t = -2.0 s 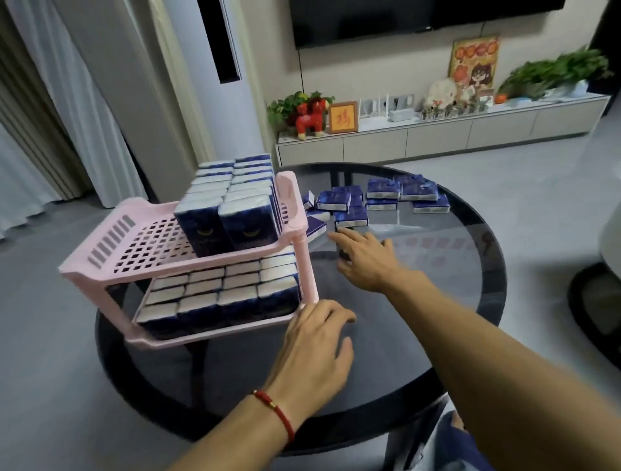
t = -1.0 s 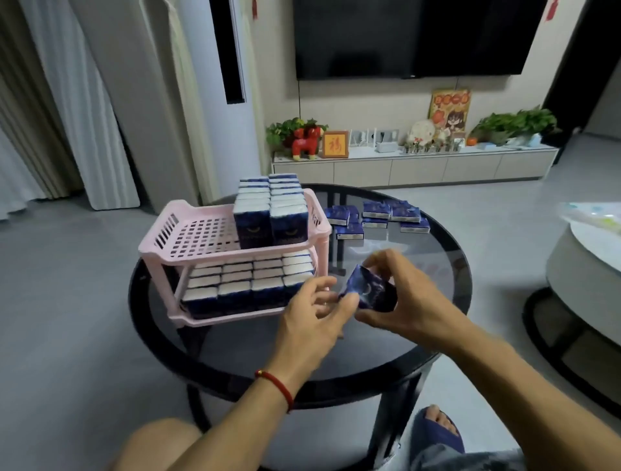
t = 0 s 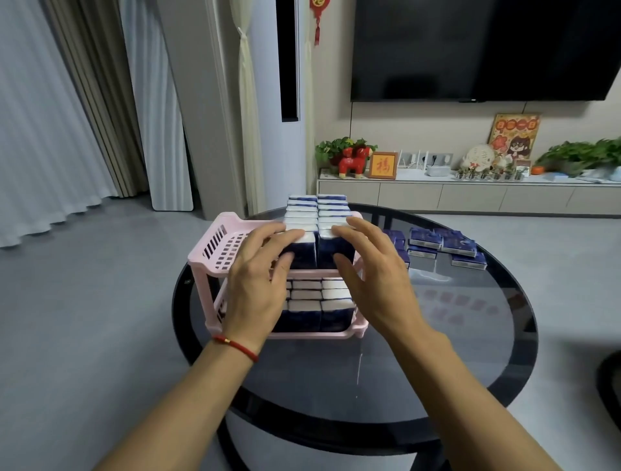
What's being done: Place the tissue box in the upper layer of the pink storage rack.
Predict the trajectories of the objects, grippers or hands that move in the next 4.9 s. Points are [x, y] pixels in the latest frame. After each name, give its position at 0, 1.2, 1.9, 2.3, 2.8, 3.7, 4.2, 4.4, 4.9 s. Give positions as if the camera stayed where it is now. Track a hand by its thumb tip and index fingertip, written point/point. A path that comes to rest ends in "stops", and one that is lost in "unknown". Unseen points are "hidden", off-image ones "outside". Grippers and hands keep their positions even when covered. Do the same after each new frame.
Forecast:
blue tissue pack: [458, 247] [458, 247] [458, 247] [458, 247] [460, 258] [428, 306] [428, 319] [412, 329] [364, 338]
blue tissue pack: [469, 260] [469, 260] [469, 260] [469, 260] [467, 259] [465, 257] [472, 324] [451, 320] [370, 354]
left hand: [285, 255]/[295, 229] [297, 193]/[307, 216] [397, 326]/[418, 314] [440, 319]/[429, 310] [430, 320]/[426, 307] [426, 312]/[421, 294] [423, 329]/[426, 315] [419, 345]/[415, 327] [383, 358]/[372, 328]
right hand: [338, 258]/[337, 230] [349, 211]/[337, 218] [444, 307]/[445, 292] [464, 273]/[480, 242] [469, 270]/[472, 259] [452, 269]/[465, 257] [458, 340]/[473, 315] [443, 346]/[450, 310] [371, 384]/[359, 311]

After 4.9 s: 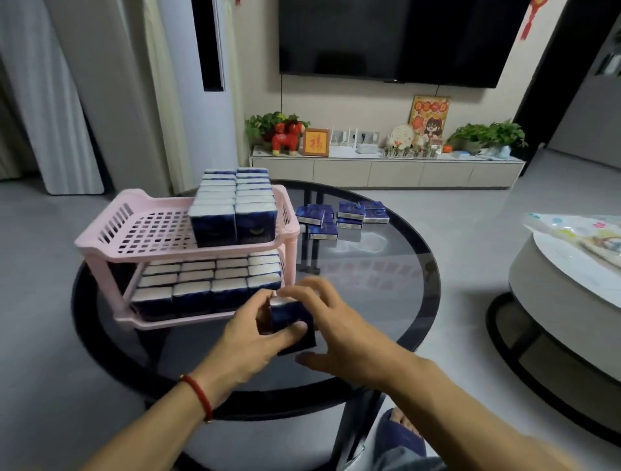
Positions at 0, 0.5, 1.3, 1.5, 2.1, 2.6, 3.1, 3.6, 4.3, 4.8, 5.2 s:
blue tissue pack: [287, 311] [256, 327] [105, 191] [138, 178] [189, 188] [190, 188] [189, 181] stops
blue tissue pack: [293, 325] [260, 346] [111, 215] [143, 196] [191, 203] [192, 203] [189, 197] stops
blue tissue pack: [298, 225] [298, 225] [298, 225] [298, 225] [298, 225] [298, 225] [298, 225] [298, 225] [295, 243] [350, 280] [351, 290]
blue tissue pack: [310, 216] [310, 216] [310, 216] [310, 216] [310, 216] [310, 216] [310, 216] [310, 216] [302, 220] [364, 257] [392, 271]
left hand: [307, 327]/[296, 300] [269, 363]/[260, 308] [116, 226]/[109, 177] [146, 199]/[142, 166] [191, 216]/[193, 180] [197, 224]/[177, 166] [153, 189]/[150, 134] [305, 338]/[325, 327] [302, 332]/[319, 318] [347, 308]/[346, 273] [354, 304]/[347, 292]
right hand: [296, 353]/[281, 285] [264, 340]/[261, 307] [278, 267]/[282, 257] [288, 257]/[287, 259] [293, 260]/[292, 258] [290, 264]/[292, 258] [306, 268]/[310, 242] [310, 245]/[309, 217] [298, 251]/[287, 232] [357, 286]/[348, 257] [398, 280]/[394, 248]

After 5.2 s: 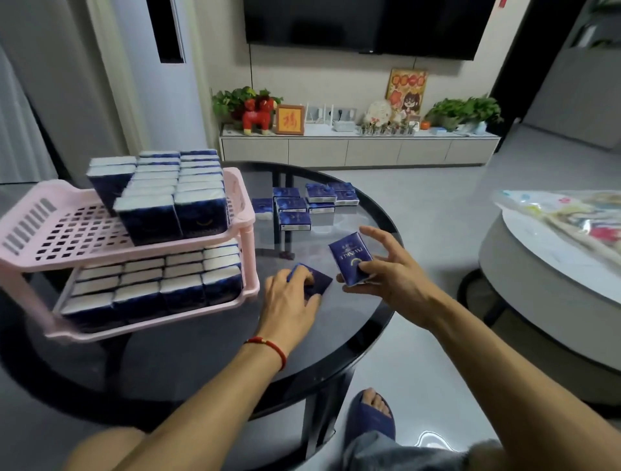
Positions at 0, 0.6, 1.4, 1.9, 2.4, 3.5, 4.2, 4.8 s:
blue tissue pack: [310, 280] [299, 302] [229, 342] [217, 333] [223, 323] [113, 182] [117, 175] [97, 172]
blue tissue pack: [352, 258] [353, 275] [275, 322] [230, 340] [221, 352] [114, 203] [116, 199] [80, 187]
left hand: [316, 294]/[309, 282] [288, 307]/[284, 271] [220, 360]/[236, 305] [233, 377]/[211, 289] [222, 366]/[217, 297] [118, 218]/[115, 167] [138, 229]/[119, 168] [93, 253]/[114, 222]
right hand: [360, 267]/[357, 233] [360, 272]/[363, 263] [285, 312]/[289, 299] [234, 337]/[232, 301] [217, 362]/[219, 305] [231, 265]/[217, 257] [250, 269]/[241, 259] [365, 279]/[371, 250]

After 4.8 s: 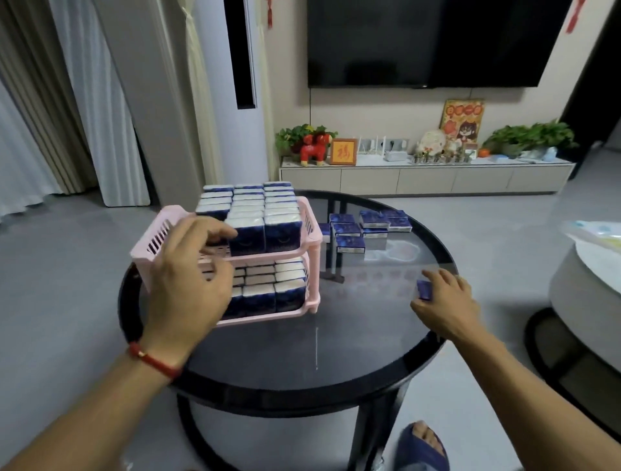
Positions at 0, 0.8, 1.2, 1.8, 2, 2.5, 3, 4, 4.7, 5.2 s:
blue tissue pack: [427, 289] [277, 289] [194, 223] [218, 229] [217, 228] [215, 229] stops
blue tissue pack: [350, 244] [350, 244] [350, 244] [350, 244] [350, 244] [350, 244] [350, 244] [368, 294] [369, 290] [336, 310]
blue tissue pack: [374, 219] [374, 219] [374, 219] [374, 219] [374, 219] [374, 219] [374, 219] [374, 219] [384, 232] [347, 312]
left hand: [213, 258]/[230, 236] [268, 295]/[267, 265] [183, 220]/[197, 190] [219, 240]/[218, 203] [218, 241]/[211, 192] [219, 236]/[202, 183] [336, 330]/[349, 311] [360, 285]/[358, 273] [360, 282]/[361, 262] [353, 323]/[340, 281]
right hand: [418, 301]/[424, 274] [283, 321]/[290, 275] [303, 281]/[294, 261] [312, 286]/[303, 268] [312, 287]/[302, 269] [315, 285]/[306, 269] [357, 280]/[362, 258] [382, 256]/[375, 257] [375, 244]/[386, 221] [348, 341]/[333, 277]

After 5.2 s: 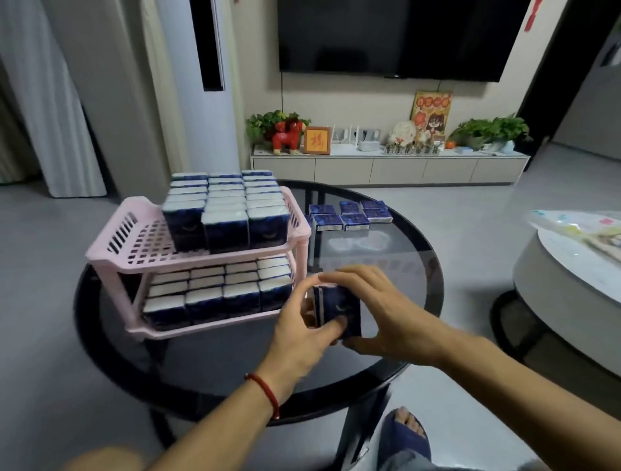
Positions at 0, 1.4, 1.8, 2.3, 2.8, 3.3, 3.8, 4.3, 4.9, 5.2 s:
blue tissue pack: [323, 307] [143, 206] [182, 213] [189, 210] hidden hidden hidden [181, 211] stops
blue tissue pack: [340, 311] [147, 231] [181, 236] [184, 235] [190, 233] [182, 236] stops
left hand: [345, 321]/[329, 277] [145, 232]/[146, 188] [181, 237]/[180, 197] [198, 239]/[186, 189] [221, 234]/[203, 186] [211, 180]/[221, 185] [214, 176]/[221, 188] [317, 194]/[331, 182] [359, 276]/[348, 253] [357, 275]/[343, 251]
right hand: [341, 341]/[323, 274] [271, 284]/[262, 268] [289, 260]/[285, 230] [268, 246]/[280, 206] [241, 226]/[246, 195] [252, 184]/[250, 189] [244, 180]/[233, 173] [371, 235]/[361, 227] [357, 242]/[362, 217] [362, 236]/[361, 226]

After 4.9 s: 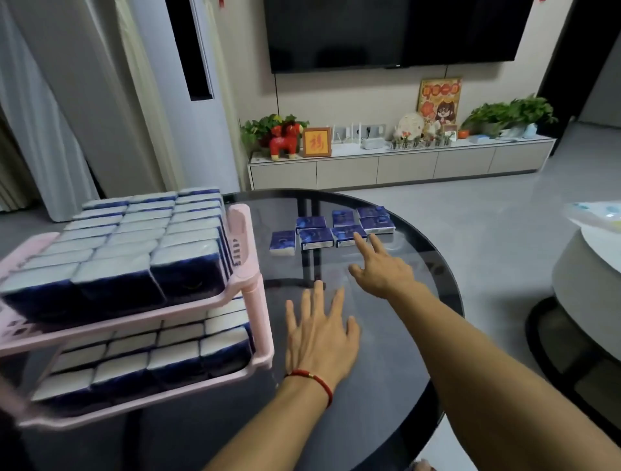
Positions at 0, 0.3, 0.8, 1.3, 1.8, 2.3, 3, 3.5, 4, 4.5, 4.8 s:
blue tissue pack: [349, 235] [349, 241] [360, 290] [356, 304] [354, 309] [352, 306] [310, 385] [217, 410] [190, 436] outside outside
blue tissue pack: [377, 224] [377, 224] [377, 224] [374, 225] [373, 236] [371, 252] [344, 380] [233, 433] [204, 461] outside outside
left hand: [350, 312]/[337, 280] [348, 310]/[330, 277] [354, 304]/[345, 272] [357, 303]/[343, 302] [349, 309]/[344, 296] [345, 308]/[338, 277] [317, 388]/[319, 335] [233, 442]/[238, 358] [213, 462]/[215, 390] outside outside
right hand: [351, 262]/[356, 231] [358, 254]/[356, 241] [379, 260]/[372, 253] [364, 244]/[368, 234] [379, 257]/[387, 243] [363, 262]/[372, 255] [342, 428]/[330, 346] [246, 451]/[243, 355] [219, 443]/[214, 378] [221, 353]/[214, 344] [241, 337]/[245, 318]

